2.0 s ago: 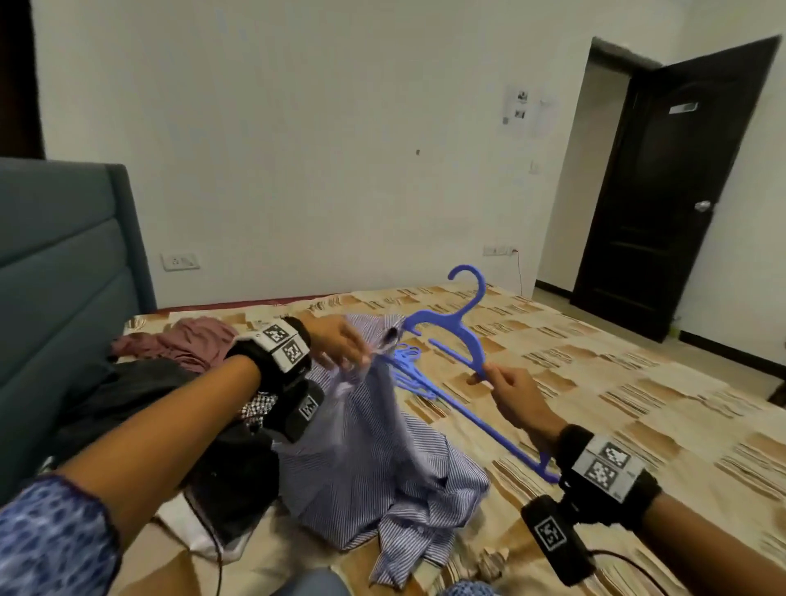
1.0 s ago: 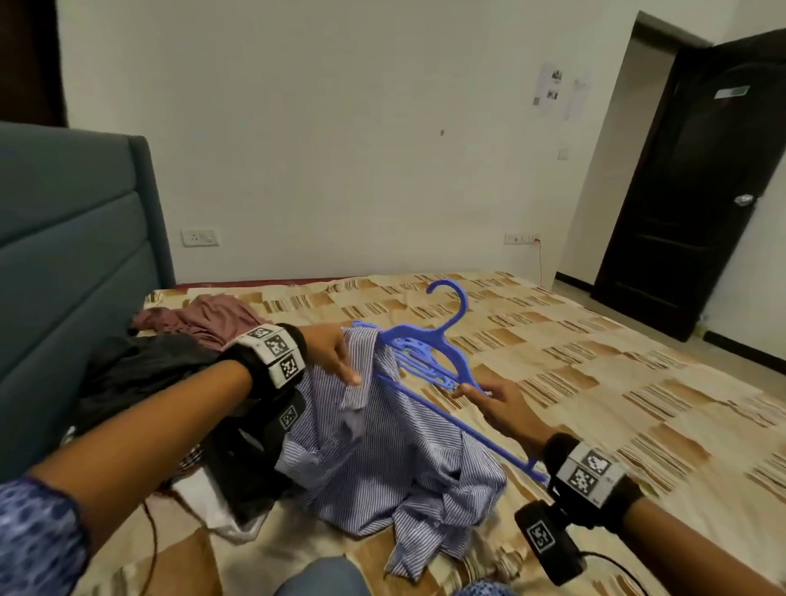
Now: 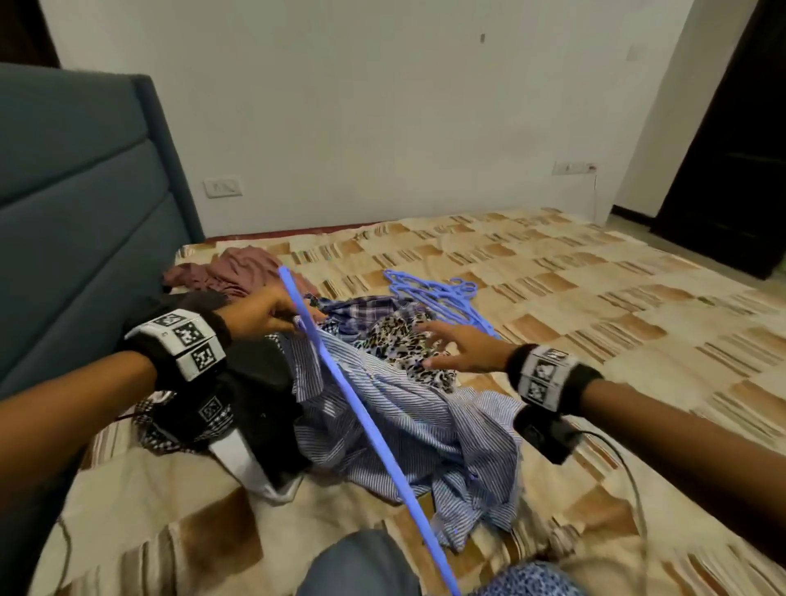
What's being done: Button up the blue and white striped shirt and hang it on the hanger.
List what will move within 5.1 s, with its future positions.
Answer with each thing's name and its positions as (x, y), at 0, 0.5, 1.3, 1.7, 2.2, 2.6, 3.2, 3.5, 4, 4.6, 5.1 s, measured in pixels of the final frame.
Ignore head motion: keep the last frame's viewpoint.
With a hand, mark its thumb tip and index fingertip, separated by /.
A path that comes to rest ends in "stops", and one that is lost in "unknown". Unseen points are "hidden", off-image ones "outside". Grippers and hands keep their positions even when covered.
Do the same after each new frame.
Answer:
blue and white striped shirt: (405, 430) (391, 414) (428, 391) (428, 387) (435, 392) (427, 398) (434, 412) (427, 425) (438, 427) (441, 416) (441, 407)
blue plastic hanger: (338, 375) (322, 378) (412, 272) (405, 246) (458, 245) (459, 266) (467, 290) (461, 314) (465, 312) (492, 291) (481, 279)
left hand: (292, 327)/(310, 323) (278, 325)/(284, 316) (325, 266)/(338, 260) (315, 250)/(328, 246) (363, 246)/(369, 238) (368, 256)/(371, 235) (402, 260)/(391, 273) (412, 300)/(399, 318) (440, 290)/(418, 321) (388, 306)/(391, 307) (388, 293)/(395, 290)
right hand: (425, 363)/(416, 331) (389, 383)/(399, 368) (587, 314)/(563, 298) (562, 320)/(569, 303) (521, 245)/(532, 222) (532, 295)/(530, 285) (505, 234)/(488, 243) (503, 277)/(491, 281) (516, 288)/(499, 282) (533, 243)/(519, 234) (501, 227)/(492, 221)

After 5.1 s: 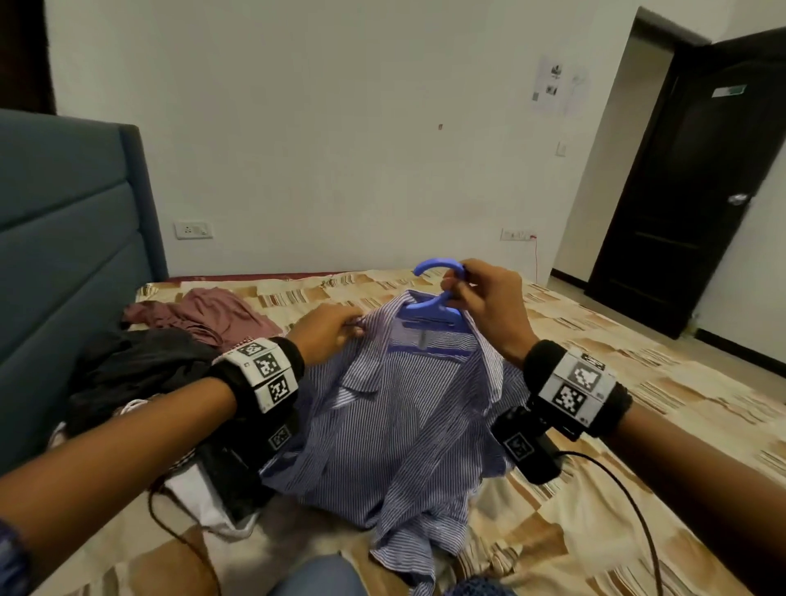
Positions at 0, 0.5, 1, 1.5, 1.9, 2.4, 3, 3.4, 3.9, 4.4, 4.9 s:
blue and white striped shirt: (399, 424) (396, 418) (397, 421) (392, 424) (384, 426) (390, 423) (408, 426) (416, 420) (557, 304) (458, 450) (465, 504)
blue plastic hanger: (432, 318) (411, 309) (431, 318) (428, 318) (427, 318) (436, 316) (447, 322) (435, 309) (570, 86) (466, 329) (461, 432)
left hand: (358, 329)/(363, 327) (331, 303)/(347, 300) (338, 312)/(355, 310) (388, 286)/(383, 284) (369, 306)/(385, 307) (363, 315)/(360, 295) (371, 311)/(374, 284) (364, 308)/(372, 299) (465, 139)/(462, 138) (395, 337)/(386, 324) (445, 471)/(421, 464)
right hand: (446, 280)/(440, 275) (494, 331)/(482, 334) (459, 271)/(448, 276) (450, 272)/(440, 276) (453, 273)/(442, 278) (465, 266)/(454, 263) (472, 267)/(461, 266) (504, 320)/(492, 304) (722, 114)/(699, 88) (537, 363)/(530, 358) (497, 446)/(516, 471)

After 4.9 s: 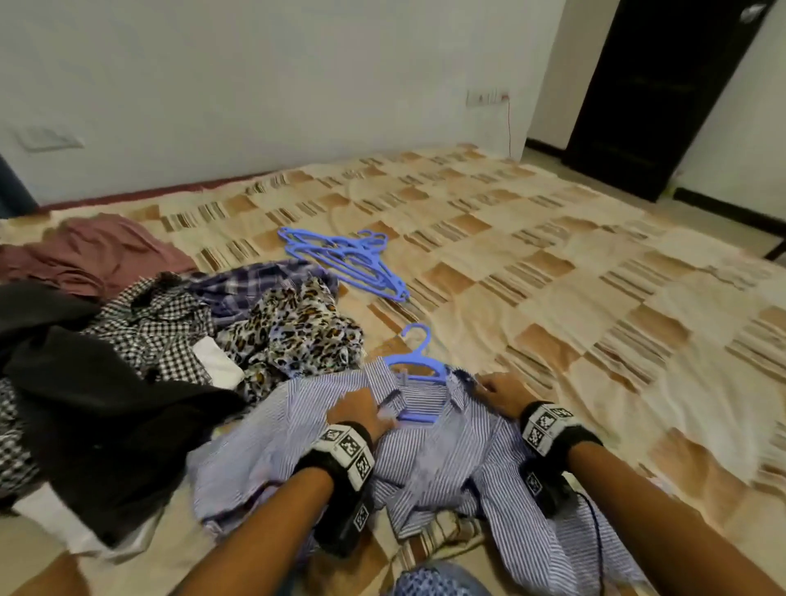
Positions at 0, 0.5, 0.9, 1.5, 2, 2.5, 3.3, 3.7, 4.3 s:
blue and white striped shirt: (424, 455) (426, 463) (427, 465) (400, 459) (386, 456) (377, 456) (378, 460) stops
blue plastic hanger: (415, 369) (415, 376) (413, 377) (397, 372) (395, 380) (389, 384) stops
left hand: (397, 420)/(368, 413) (396, 411)/(390, 390) (403, 424)/(396, 390) (344, 408)/(346, 416) (366, 429)/(369, 430) (366, 423)/(368, 420) (361, 434)/(366, 427) (366, 440)/(367, 437) (367, 422)/(370, 426)
right hand: (460, 381)/(485, 405) (431, 379)/(448, 381) (433, 410)/(444, 404) (406, 397)/(412, 405) (381, 423)/(382, 431) (378, 424)/(376, 428) (379, 430)/(376, 438) (378, 435)/(379, 440) (371, 435)/(376, 423)

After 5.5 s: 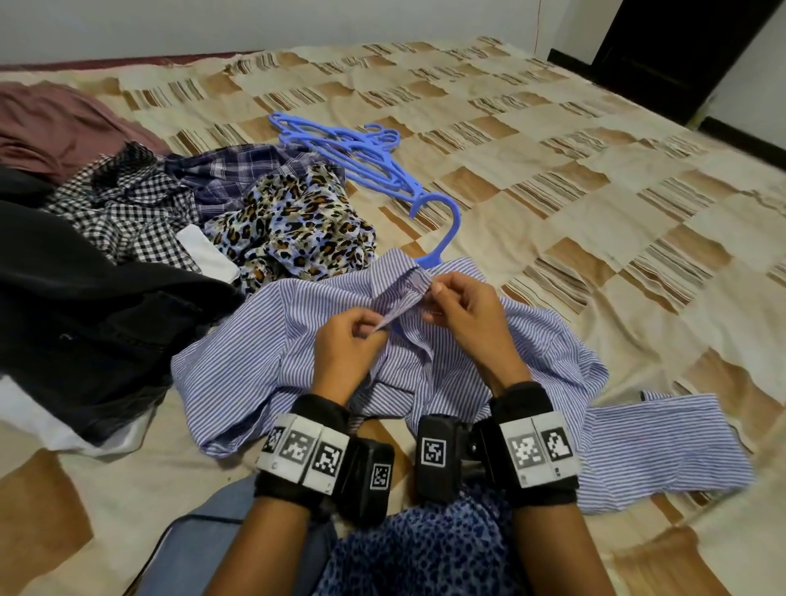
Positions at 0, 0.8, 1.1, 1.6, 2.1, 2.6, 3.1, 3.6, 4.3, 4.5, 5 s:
blue plastic hanger: (427, 262) (417, 281) (417, 281) (423, 271) (424, 270) (424, 282) stops
left hand: (386, 329)/(383, 323) (382, 348)/(386, 347) (400, 362)/(405, 330) (419, 354)/(412, 320) (392, 363)/(395, 345) (393, 336)/(411, 335) (409, 357)/(394, 322) (387, 334)/(383, 340) (388, 326)/(391, 323) (388, 326)/(393, 321) (385, 333)/(397, 324)
right hand: (434, 286)/(424, 294) (412, 325)/(414, 330) (420, 318)/(421, 326) (421, 354)/(418, 360) (436, 353)/(431, 356) (433, 343)/(425, 346) (419, 354)/(414, 350) (446, 313)/(434, 316) (403, 335)/(402, 332) stops

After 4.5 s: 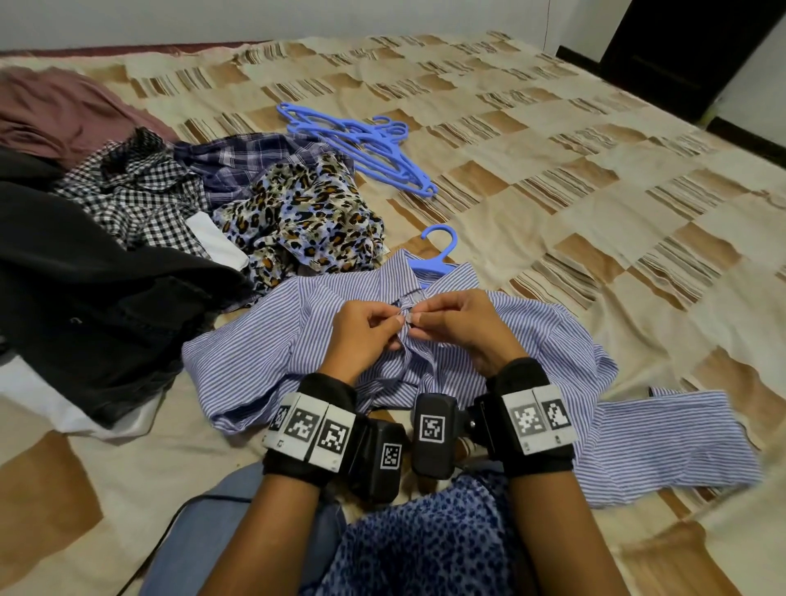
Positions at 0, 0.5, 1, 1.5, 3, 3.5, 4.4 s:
blue and white striped shirt: (415, 354) (415, 355) (415, 354) (415, 353) (415, 370) (408, 368) (408, 372)
left hand: (398, 316)/(403, 312) (395, 323)/(407, 315) (414, 327)/(407, 319) (410, 311)/(409, 312) (386, 340)/(384, 340) (384, 349)/(378, 335) (387, 353)/(385, 332)
right hand: (414, 322)/(413, 318) (417, 324)/(415, 321) (411, 315)/(417, 314) (424, 314)/(427, 304) (402, 339)/(409, 352) (402, 353)/(400, 356) (403, 340)/(402, 346)

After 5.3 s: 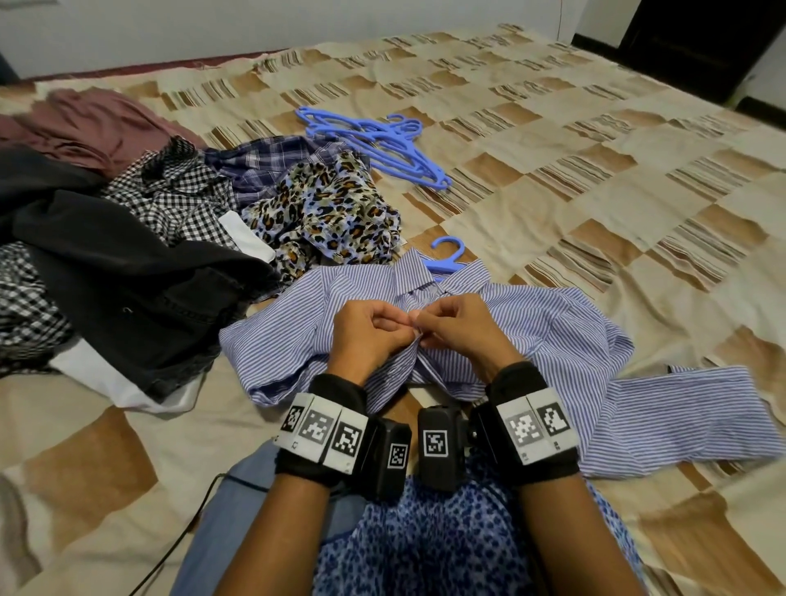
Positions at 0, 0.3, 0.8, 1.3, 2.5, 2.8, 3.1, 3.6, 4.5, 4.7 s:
left hand: (414, 332)/(413, 323) (419, 329)/(411, 319) (410, 308)/(411, 318) (410, 343)/(400, 322) (385, 322)/(403, 320) (408, 323)/(406, 313) (417, 325)/(411, 319) (394, 321)/(406, 303) (409, 321)/(403, 302) (408, 319)/(406, 302)
right hand: (410, 313)/(414, 327) (417, 308)/(422, 315) (423, 311)/(422, 308) (435, 296)/(429, 276) (419, 329)/(425, 318) (411, 338)/(406, 329) (420, 314)/(423, 306) (459, 290)/(447, 288) (421, 316)/(423, 303) (422, 314)/(426, 305)

